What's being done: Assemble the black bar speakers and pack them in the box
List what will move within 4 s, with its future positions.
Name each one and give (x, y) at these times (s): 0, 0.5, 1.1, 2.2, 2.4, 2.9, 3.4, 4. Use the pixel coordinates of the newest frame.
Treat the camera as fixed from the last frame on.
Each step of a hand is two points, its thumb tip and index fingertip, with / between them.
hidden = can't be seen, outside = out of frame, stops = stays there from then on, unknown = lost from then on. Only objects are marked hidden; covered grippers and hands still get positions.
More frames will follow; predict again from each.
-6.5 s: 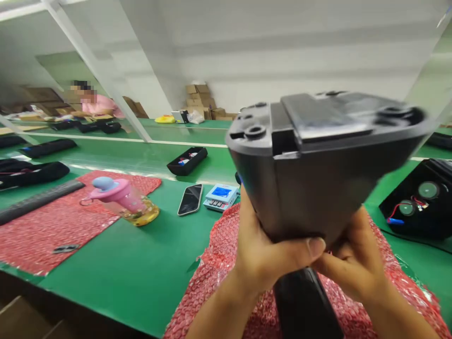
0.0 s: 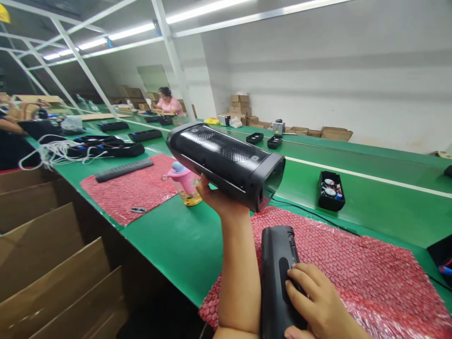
black bar speaker with perforated grille: (225, 165) (215, 162) (216, 159) (215, 161) (233, 156) (297, 154) (323, 170) hidden
black bar speaker with perforated grille: (281, 281) (281, 281) (281, 281) (281, 281) (281, 281) (308, 286) (307, 296) (300, 297)
left hand: (207, 172)/(221, 157) (196, 176)/(208, 161) (197, 176)/(208, 162) (200, 170)/(216, 158) (220, 166)/(230, 152) (280, 151)/(290, 144) (308, 164)/(316, 164) unknown
right hand: outside/(285, 289) (293, 336)/(288, 288) (282, 338)/(284, 288) (295, 336)/(283, 316) (303, 314)/(287, 315) (308, 313)/(322, 305) (306, 338)/(317, 316) outside/(311, 302)

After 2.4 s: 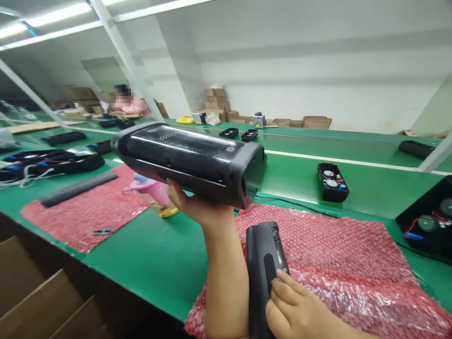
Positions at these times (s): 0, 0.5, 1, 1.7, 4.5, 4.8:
black bar speaker with perforated grille: (191, 162) (286, 143) (323, 172) hidden hidden (273, 156)
black bar speaker with perforated grille: (268, 278) (290, 280) (290, 293) (274, 296) (334, 152) (400, 187)
left hand: (172, 177)/(184, 158) (248, 149)/(260, 140) (281, 159)/(289, 158) unknown
right hand: (281, 311)/(269, 313) (290, 306)/(300, 297) (288, 331)/(297, 307) outside/(290, 296) (320, 169)/(321, 169) (337, 171)/(339, 173)

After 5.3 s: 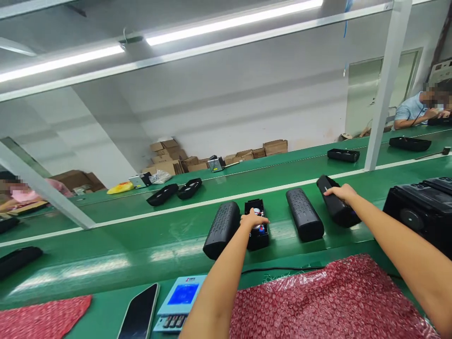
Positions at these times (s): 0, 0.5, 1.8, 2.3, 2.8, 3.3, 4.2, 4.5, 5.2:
open black speaker housing with drivers: (256, 223) (250, 276) outside outside outside outside stops
open black speaker housing with drivers: (338, 201) hidden outside outside outside outside outside outside outside
left hand: (261, 216)/(253, 212) (253, 317)/(249, 241) outside outside outside outside outside outside outside/(234, 331)

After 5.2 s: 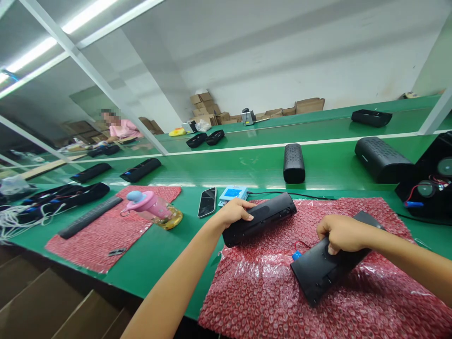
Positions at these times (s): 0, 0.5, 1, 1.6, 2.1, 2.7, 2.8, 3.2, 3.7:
open black speaker housing with drivers: (260, 219) (259, 220) (260, 220) (260, 219) (260, 220) (261, 218) (261, 218) (261, 219) (268, 226)
open black speaker housing with drivers: (335, 258) (335, 258) (335, 258) (335, 259) (342, 266) (307, 266) (305, 266) (306, 264) (310, 265)
left hand: (250, 220)/(262, 209) (250, 220)/(261, 209) (250, 219)/(261, 209) (250, 220)/(261, 210) (250, 221)/(262, 210) (250, 220)/(260, 210) (250, 220)/(260, 210) (250, 220)/(259, 210) (257, 238)/(264, 223)
right hand: (336, 255)/(332, 249) (335, 254)/(331, 248) (335, 254)/(332, 247) (336, 255)/(331, 248) (350, 298)/(335, 263) (318, 274)/(319, 282) (318, 275)/(319, 284) (317, 275)/(318, 281) (320, 279)/(323, 288)

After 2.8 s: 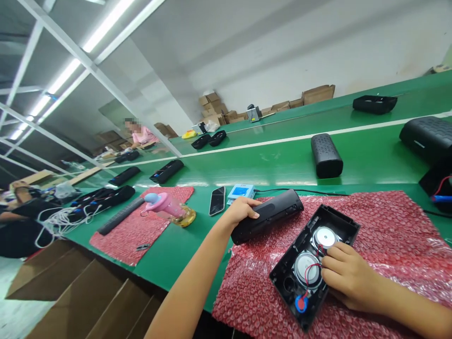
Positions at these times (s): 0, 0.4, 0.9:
open black speaker housing with drivers: (268, 216) (268, 217) (275, 224)
left hand: (256, 218)/(266, 207) (257, 219)/(266, 208) (264, 237)/(271, 221)

